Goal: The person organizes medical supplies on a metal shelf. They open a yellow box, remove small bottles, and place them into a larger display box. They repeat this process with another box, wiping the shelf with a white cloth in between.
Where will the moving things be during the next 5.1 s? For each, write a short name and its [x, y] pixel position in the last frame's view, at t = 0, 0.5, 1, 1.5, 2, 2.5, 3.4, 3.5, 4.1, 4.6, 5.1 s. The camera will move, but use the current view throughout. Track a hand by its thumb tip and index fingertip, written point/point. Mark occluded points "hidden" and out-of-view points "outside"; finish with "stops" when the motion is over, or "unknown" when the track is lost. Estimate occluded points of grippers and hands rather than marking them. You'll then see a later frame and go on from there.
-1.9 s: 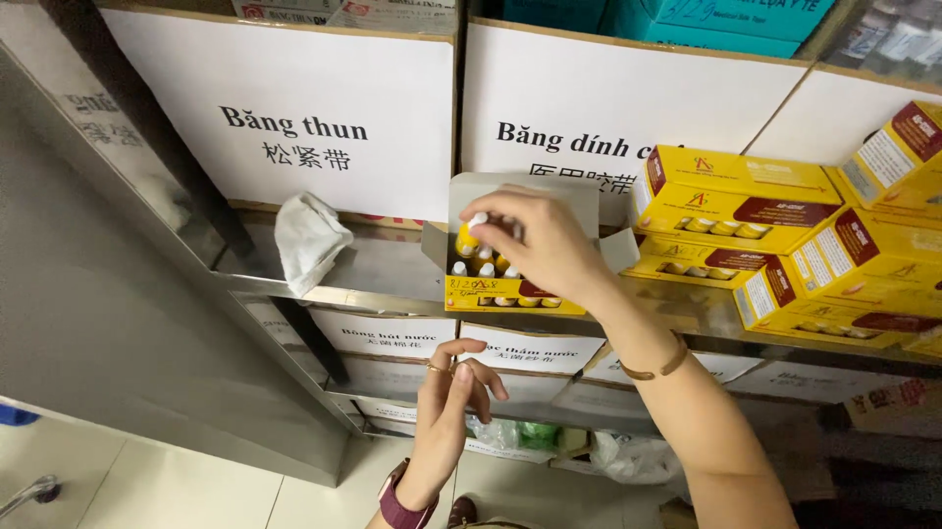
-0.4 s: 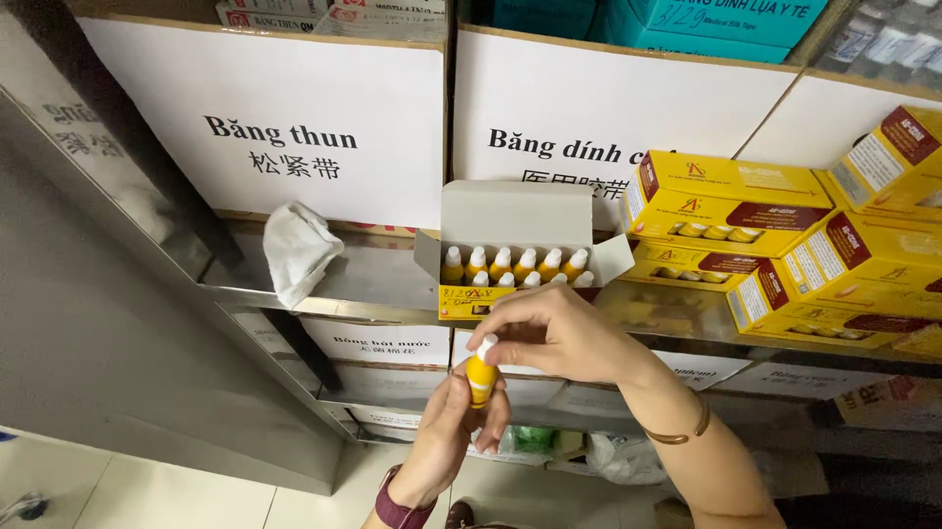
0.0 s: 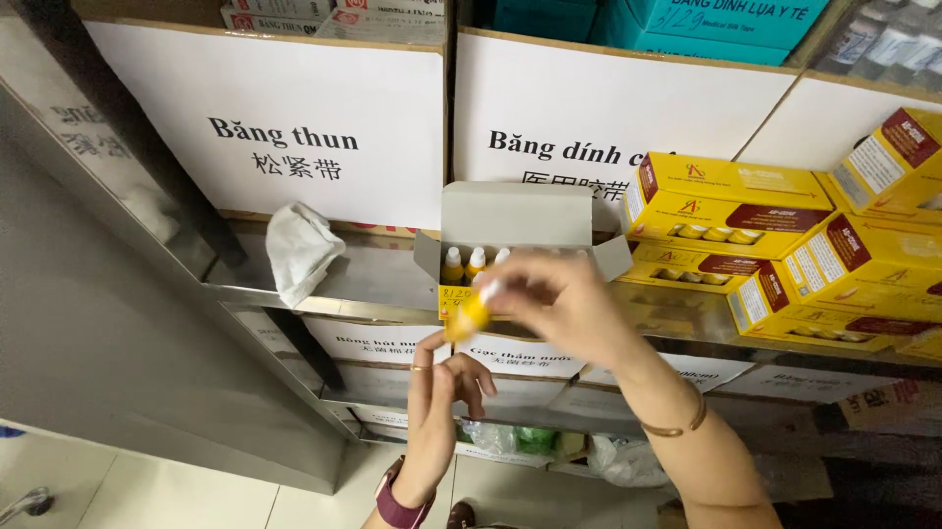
small yellow bottle with white cap: [471, 313] [453, 270] [459, 278] [459, 278] hidden hidden hidden hidden hidden hidden hidden
yellow medicine box with handwriting: [512, 279] [512, 279] [512, 279] [532, 281] [529, 277] [532, 280] [524, 282] [524, 280] [522, 280] [513, 274] [514, 287]
white cloth: [300, 251] [300, 251] [300, 251] [300, 251] [300, 251] [300, 251] [312, 236] [319, 234] [589, 257] [440, 237] [501, 256]
left hand: [446, 363]/[465, 344] [440, 356]/[455, 342] [401, 308]/[414, 296] [447, 250]/[447, 225] [451, 263]/[461, 234] [478, 271]/[469, 246] [365, 246]/[331, 218] [345, 248]/[339, 233] [593, 310]/[592, 257] [431, 266]/[421, 238] [509, 322]/[513, 285]
right hand: [487, 303]/[477, 292] [448, 274]/[449, 262] [673, 275]/[664, 262] [621, 252]/[604, 230] [604, 260]/[594, 249] [593, 278]/[590, 257] [610, 278]/[583, 242] [613, 272]/[583, 240] [624, 272]/[600, 243] [564, 301]/[570, 255] [568, 301]/[570, 275]

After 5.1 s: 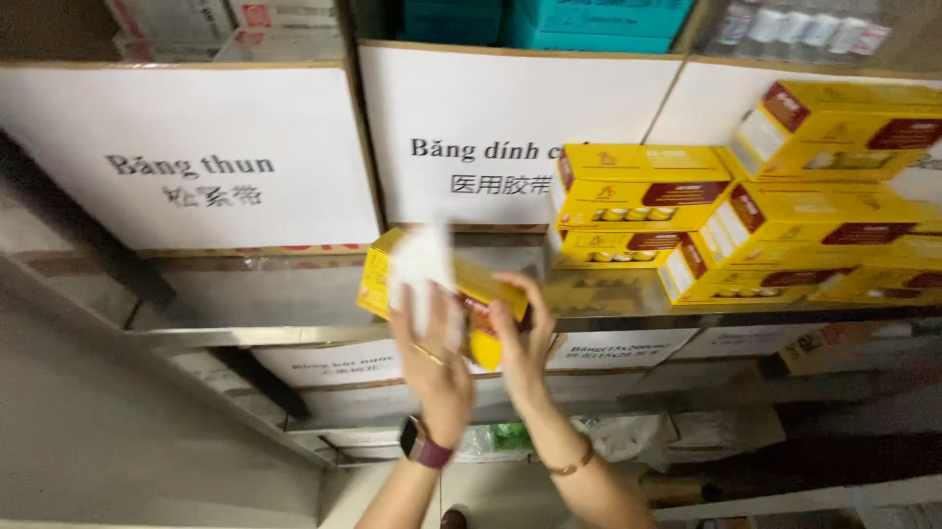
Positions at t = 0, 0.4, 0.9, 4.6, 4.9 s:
yellow medicine box with handwriting: [445, 297] [510, 365] [541, 395] hidden hidden
white cloth: [422, 269] [450, 305] [458, 323] [500, 249] [419, 248]
left hand: [444, 332]/[443, 295] [470, 325]/[455, 282] [466, 388]/[475, 354] [521, 283]/[502, 256] [442, 270]/[411, 228]
right hand: [502, 302]/[504, 277] [565, 381]/[563, 344] [633, 437]/[613, 398] outside [718, 224]/[726, 171]

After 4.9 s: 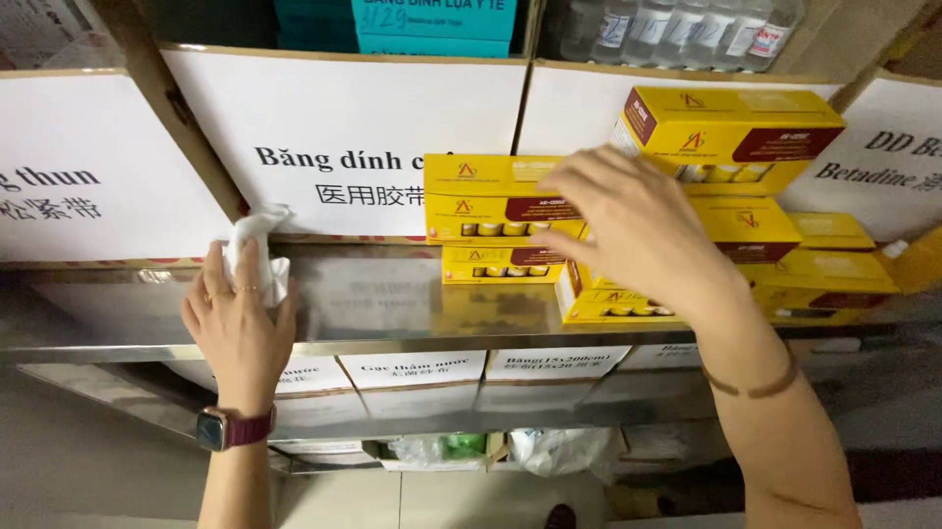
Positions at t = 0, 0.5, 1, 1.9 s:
yellow and maroon medicine box: [503, 198] [502, 196] [479, 203] [502, 237]
yellow and maroon medicine box: [503, 263] [503, 263] [491, 267] [282, 279]
left hand: [286, 284]/[240, 241] [400, 292]/[362, 241] [477, 277]/[441, 230] [233, 317]/[202, 261]
right hand: [538, 244]/[546, 185] [500, 241]/[510, 153] [479, 239]/[496, 165] [488, 267]/[492, 207]

